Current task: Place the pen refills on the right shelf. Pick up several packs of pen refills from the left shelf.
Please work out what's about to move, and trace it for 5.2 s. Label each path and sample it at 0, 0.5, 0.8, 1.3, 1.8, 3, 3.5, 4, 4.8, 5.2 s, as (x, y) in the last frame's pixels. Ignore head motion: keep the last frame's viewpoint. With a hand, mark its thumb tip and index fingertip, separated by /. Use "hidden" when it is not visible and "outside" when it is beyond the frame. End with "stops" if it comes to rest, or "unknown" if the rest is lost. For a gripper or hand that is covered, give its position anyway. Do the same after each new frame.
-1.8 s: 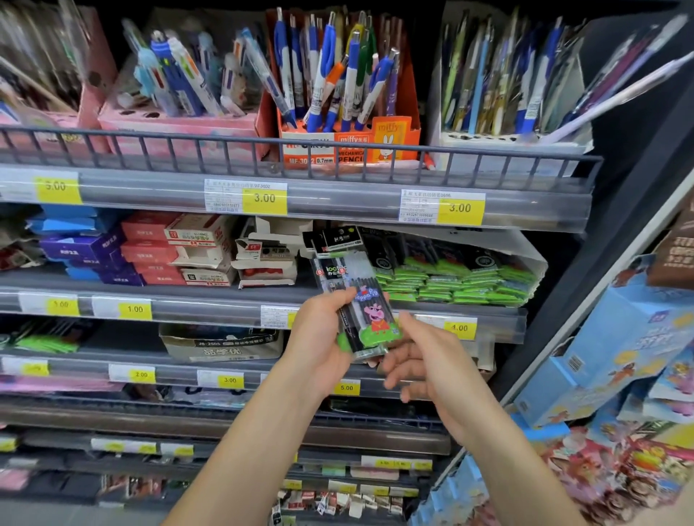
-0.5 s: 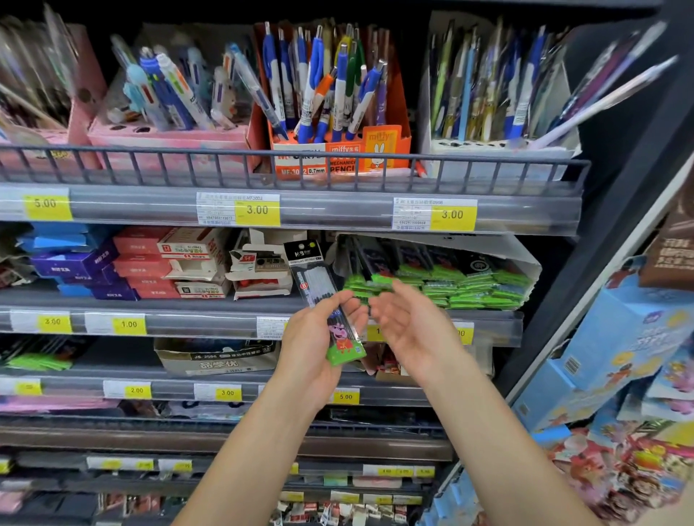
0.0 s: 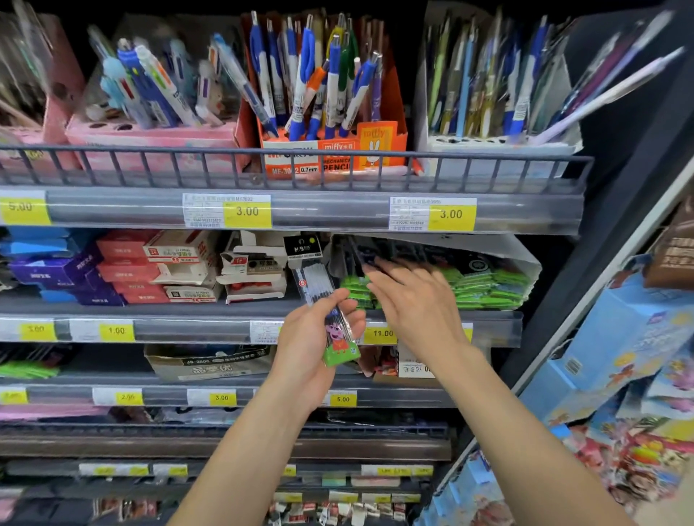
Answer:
Peppa Pig pen refill pack: (322, 298) (336, 302) (370, 293) (375, 268) (363, 266) hidden hidden hidden hidden hidden
bunch of green and black pen refill packs: (24, 362) (24, 362) (24, 362) (24, 362) (24, 362) (24, 362) (24, 362) (15, 357) outside outside
left hand: (341, 296)/(351, 296) (337, 289)/(369, 299) (373, 280)/(406, 297) (366, 265)/(376, 312) (378, 278)/(371, 263) (13, 442)/(15, 424) outside outside outside outside
right hand: (376, 283)/(370, 267) (382, 294)/(378, 271) (388, 348)/(389, 329) (407, 285)/(399, 277) (448, 277)/(446, 273) (121, 414)/(115, 401) outside/(24, 349) (45, 382)/(49, 363) outside outside/(31, 348)

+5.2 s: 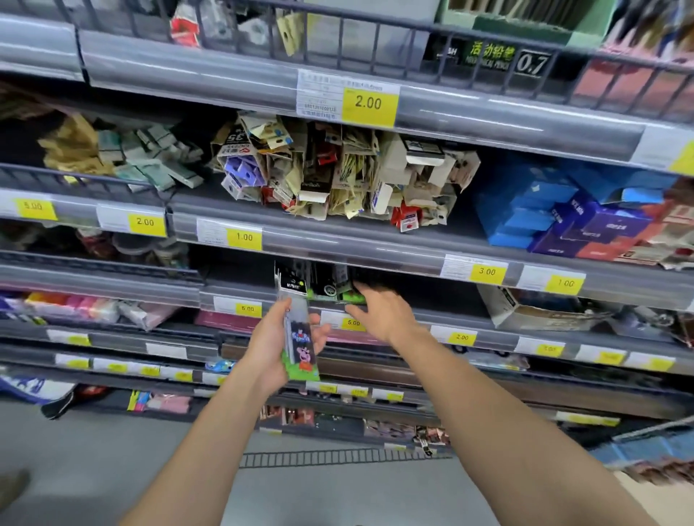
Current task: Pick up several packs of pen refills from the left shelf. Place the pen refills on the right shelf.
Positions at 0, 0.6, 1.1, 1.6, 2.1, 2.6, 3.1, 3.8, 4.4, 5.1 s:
bunch of green and black pen refill packs: (297, 323) (315, 320) (303, 324) (283, 350) (287, 341) (303, 320) (331, 335) (623, 484) outside outside
black pen refill pack: hidden hidden hidden hidden (320, 280) (310, 295) (354, 327) outside outside outside
left hand: (292, 300)/(316, 316) (309, 293)/(324, 304) (321, 307)/(324, 308) (292, 331)/(297, 331) (290, 318)/(294, 322) (302, 288)/(319, 300) (357, 317)/(362, 318) (684, 510)/outside outside outside
right hand: (346, 304)/(356, 278) (397, 289)/(392, 296) (335, 360)/(322, 343) (297, 301)/(308, 278) (338, 291)/(336, 295) (332, 337)/(330, 317) (376, 347)/(375, 334) outside outside outside

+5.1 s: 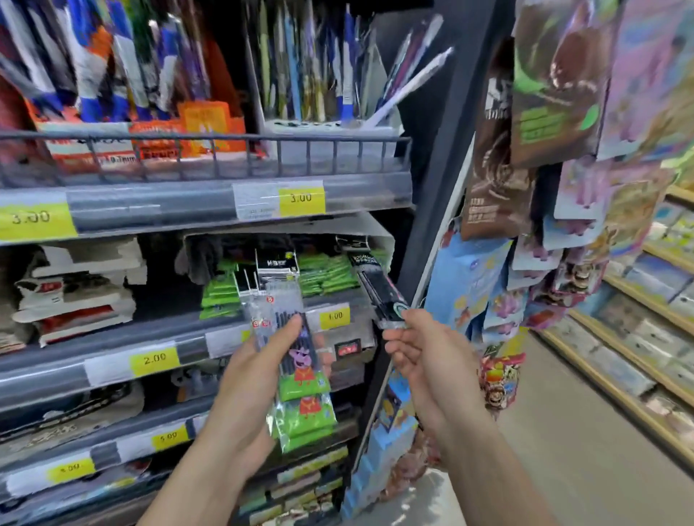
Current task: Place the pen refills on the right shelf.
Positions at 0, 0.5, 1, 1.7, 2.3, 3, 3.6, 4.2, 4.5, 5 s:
bunch of green and black pen refill packs: (286, 347) (335, 320) (329, 316) (296, 310) (294, 307) (287, 329) (306, 321) (293, 301) (296, 312) (250, 329)
black pen refill pack: (376, 284) (388, 252) (375, 248) hidden hidden hidden hidden hidden hidden hidden
Peppa Pig pen refill pack: (291, 323) (334, 302) (336, 294) (320, 305) (323, 300) (352, 252) (351, 248) hidden hidden hidden
Peppa Pig pen refill pack: hidden hidden hidden hidden hidden hidden (318, 309) (315, 286) (331, 292) (295, 283)
left hand: (309, 318)/(309, 324) (346, 294)/(351, 309) (343, 305)/(341, 306) (313, 287)/(307, 284) (324, 303)/(313, 291) (305, 300)/(312, 300) (314, 312)/(324, 300) (305, 291)/(309, 289) (314, 313)/(307, 303) (272, 312)/(274, 302)
right hand: (404, 314)/(398, 321) (397, 260)/(384, 271) (371, 271)/(372, 268) (342, 337)/(335, 325) (359, 324)/(346, 369) (363, 261)/(355, 279) (353, 253)/(346, 262) (341, 314)/(343, 338) (350, 325)/(342, 340) (316, 310)/(314, 322)

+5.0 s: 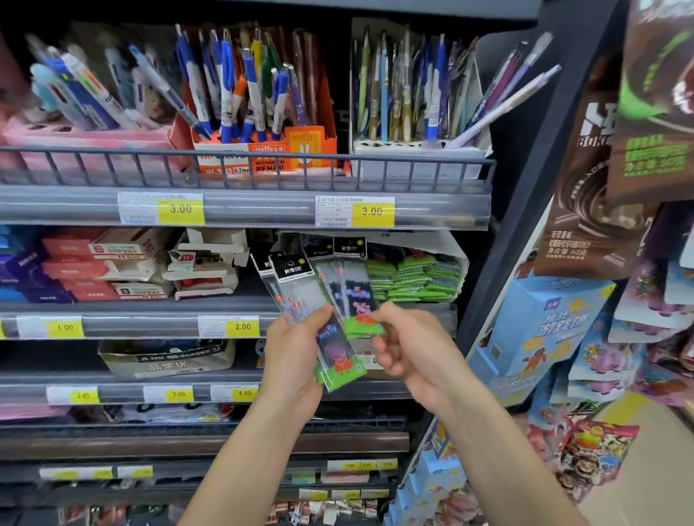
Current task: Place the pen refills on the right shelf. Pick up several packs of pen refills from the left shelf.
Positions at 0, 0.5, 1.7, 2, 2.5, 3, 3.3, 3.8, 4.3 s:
bunch of green and black pen refill packs: (311, 320) (311, 315) (314, 308) (300, 303) (298, 309) (305, 300) (315, 289) (317, 271) (325, 270)
Peppa Pig pen refill pack: (356, 289) (364, 268) (346, 265) hidden hidden hidden hidden hidden hidden
Peppa Pig pen refill pack: hidden hidden (323, 308) (346, 286) (346, 265) (351, 259) hidden hidden hidden
left hand: (332, 310)/(336, 301) (331, 303)/(339, 303) (315, 298)/(342, 299) (302, 303)/(325, 303) (297, 307)/(313, 304) (309, 303)/(322, 305) (317, 285)/(303, 281) (301, 253)/(303, 253) (315, 261)/(315, 252)
right hand: (370, 316)/(366, 327) (380, 278)/(379, 287) (349, 336)/(343, 312) (366, 312)/(356, 305) (353, 283)/(347, 284) (352, 275)/(361, 278) (352, 287)/(352, 283) (334, 264)/(334, 261) (352, 267)/(353, 266)

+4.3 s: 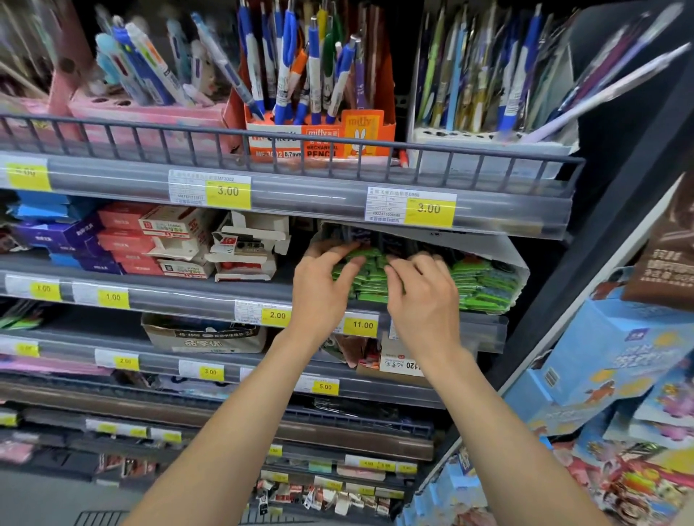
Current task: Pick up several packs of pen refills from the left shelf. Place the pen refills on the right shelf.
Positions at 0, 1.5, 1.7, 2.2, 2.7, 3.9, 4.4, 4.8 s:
bunch of green and black pen refill packs: hidden outside outside (2, 319) outside outside outside outside
left hand: (357, 256)/(358, 246) outside outside (8, 302)/(19, 298) outside/(11, 280) outside/(17, 422) outside (287, 522)/outside
right hand: (397, 266)/(398, 265) (2, 346)/(15, 331) (15, 313)/(47, 307) (23, 299)/(53, 297) outside/(5, 277) outside/(17, 435) outside outside

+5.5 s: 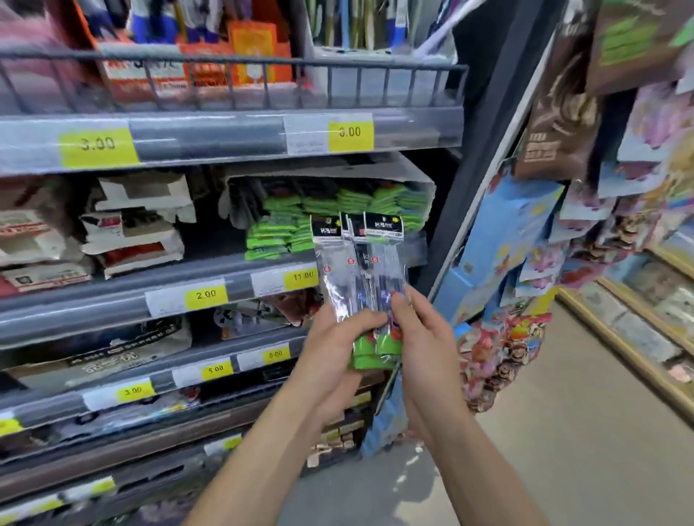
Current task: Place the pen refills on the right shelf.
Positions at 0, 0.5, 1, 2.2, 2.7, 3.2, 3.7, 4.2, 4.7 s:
bunch of green and black pen refill packs: (361, 291) (380, 258) (318, 263) (271, 257) (259, 253) (256, 262) (233, 269) (234, 266) (242, 256)
Peppa Pig pen refill pack: (387, 284) (395, 242) (359, 232) (288, 198) hidden hidden hidden hidden hidden
black pen refill pack: hidden hidden (319, 256) (280, 256) (284, 239) (292, 250) (299, 223) (286, 197) (281, 192)
left hand: (385, 319)/(384, 294) (411, 283)/(387, 262) (343, 257)/(322, 257) (275, 243)/(295, 246) (281, 251)/(277, 242) (277, 267)/(274, 253) (248, 266)/(252, 249) (245, 260)/(251, 248) (242, 247)/(264, 242)
right hand: (389, 297)/(383, 289) (434, 273)/(435, 307) (384, 252)/(392, 272) (326, 210)/(322, 205) (303, 273)/(297, 234) (314, 284)/(298, 266) (320, 243)/(322, 251) (297, 197)/(291, 208) (296, 202)/(291, 206)

